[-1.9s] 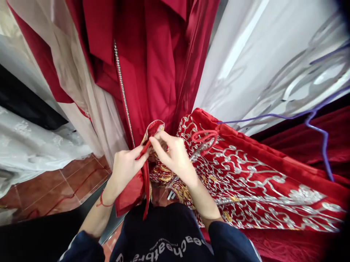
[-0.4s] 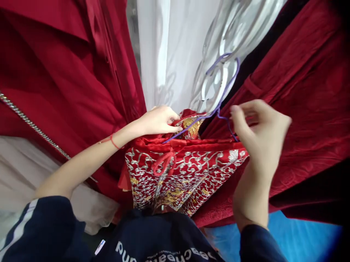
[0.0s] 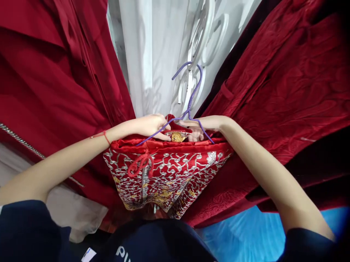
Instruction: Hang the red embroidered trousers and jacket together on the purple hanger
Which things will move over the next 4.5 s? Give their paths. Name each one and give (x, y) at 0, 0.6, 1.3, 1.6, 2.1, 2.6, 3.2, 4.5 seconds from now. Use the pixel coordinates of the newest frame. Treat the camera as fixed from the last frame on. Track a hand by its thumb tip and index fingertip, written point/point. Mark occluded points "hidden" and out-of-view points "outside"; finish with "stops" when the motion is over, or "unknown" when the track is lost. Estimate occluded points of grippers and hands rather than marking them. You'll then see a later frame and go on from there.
red and gold embroidered jacket: (178, 134) (164, 130) (120, 136) (141, 147) (164, 179) (158, 171) (155, 166) (148, 174)
left hand: (170, 140)/(161, 141) (127, 123)/(124, 123) (95, 119)/(76, 117) (130, 134)/(115, 127) (184, 157)/(170, 150) (147, 146)/(134, 148) (148, 151)/(130, 144) (138, 142)/(123, 137)
right hand: (176, 129)/(189, 137) (196, 113)/(194, 113) (198, 118)/(195, 117) (210, 121)/(207, 120) (242, 115)/(236, 112) (222, 124)/(224, 122) (228, 127)/(225, 129) (275, 181)/(273, 192)

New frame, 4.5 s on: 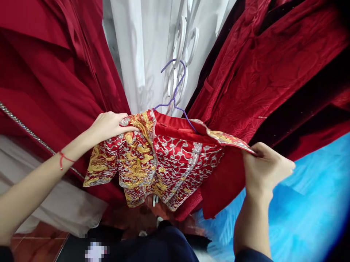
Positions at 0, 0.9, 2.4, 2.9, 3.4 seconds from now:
red and gold embroidered jacket: (148, 154) (151, 154) (167, 147) (183, 158) (173, 153)
left hand: (137, 130)/(124, 127) (193, 127)/(190, 116) (189, 118)/(187, 115) (191, 121)/(188, 117) (182, 116)/(189, 116)
right hand: (242, 148)/(241, 157) (225, 148)/(231, 168) (192, 164)/(189, 178) (194, 164)/(194, 184) (169, 159)/(168, 162)

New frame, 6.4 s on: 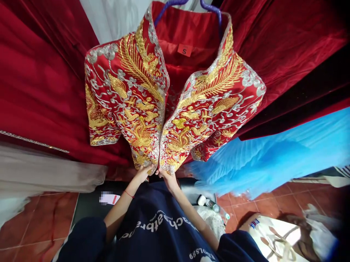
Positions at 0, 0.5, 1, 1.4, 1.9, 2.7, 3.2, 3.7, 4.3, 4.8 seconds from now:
red and gold embroidered jacket: (167, 102) (165, 103) (164, 103) (164, 103) (166, 101) (167, 101) (165, 104) (163, 107) (166, 110) (163, 111)
right hand: (159, 168)/(159, 169) (161, 172)/(163, 172) (160, 169)/(162, 169) (161, 168)/(163, 169) (162, 167)/(164, 168) (164, 166)/(164, 162) (158, 173)/(156, 175) (157, 172)/(158, 177) (159, 158)/(158, 162) (157, 151)/(157, 154)

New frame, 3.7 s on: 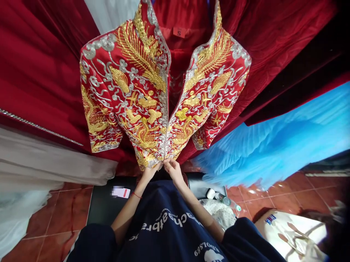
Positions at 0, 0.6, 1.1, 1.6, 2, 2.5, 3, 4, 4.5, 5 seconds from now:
red and gold embroidered jacket: (167, 98) (169, 99) (167, 101) (168, 105) (170, 103) (168, 93) (166, 94) (166, 90) (169, 103) (168, 103)
left hand: (161, 163)/(157, 157) (164, 169)/(163, 163) (159, 153)/(158, 150) (159, 150)/(161, 149) (160, 149)/(162, 149) (138, 114)/(142, 113) (123, 55)/(108, 42) (98, 50)/(90, 47) (98, 96)/(100, 96) (114, 121)/(112, 121)
right hand: (164, 159)/(165, 165) (165, 142)/(164, 147) (162, 135)/(162, 138) (178, 63)/(171, 66) (189, 60)/(187, 64) (171, 58)/(169, 84) (169, 70)/(167, 83) (243, 57)/(239, 71) (217, 121)/(218, 122) (228, 140)/(229, 144)

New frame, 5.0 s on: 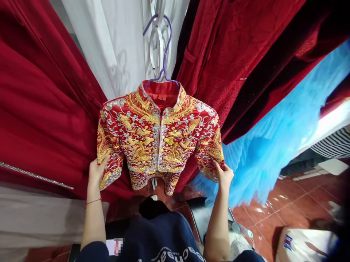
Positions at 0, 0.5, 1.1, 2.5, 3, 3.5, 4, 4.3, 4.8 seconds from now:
left hand: (111, 156)/(108, 156) (135, 151)/(124, 147) (137, 155)/(133, 156) (162, 120)/(161, 115) (151, 132)/(139, 126) (131, 153)/(126, 151) (147, 144)/(123, 135) (121, 120)/(106, 115) (95, 105)/(96, 106)
right hand: (215, 160)/(217, 163) (178, 156)/(186, 153) (158, 123)/(158, 127) (159, 138)/(157, 142) (156, 164)/(156, 171) (163, 172)/(161, 174) (179, 155)/(177, 156) (193, 129)/(197, 127) (192, 116)/(210, 103)

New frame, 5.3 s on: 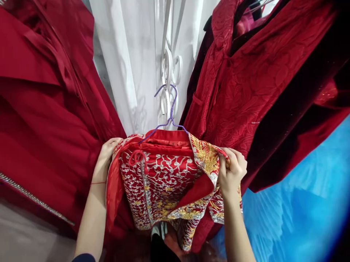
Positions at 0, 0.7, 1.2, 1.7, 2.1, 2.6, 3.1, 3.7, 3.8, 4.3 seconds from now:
red and gold embroidered jacket: (197, 175) (212, 189) (222, 195) (262, 246) outside outside outside outside outside outside
left hand: (120, 140)/(122, 140) (122, 148)/(125, 141) (133, 139)/(133, 134) (133, 148)/(130, 146) (128, 162)/(125, 150) (185, 238)/(180, 215) (174, 243)/(171, 233) outside outside outside
right hand: (221, 153)/(219, 149) (231, 157)/(227, 152) (248, 161)/(244, 158) (317, 195)/(309, 201) (228, 220)/(239, 240) (192, 233)/(190, 235) (216, 229)/(215, 207) outside outside outside/(236, 261)

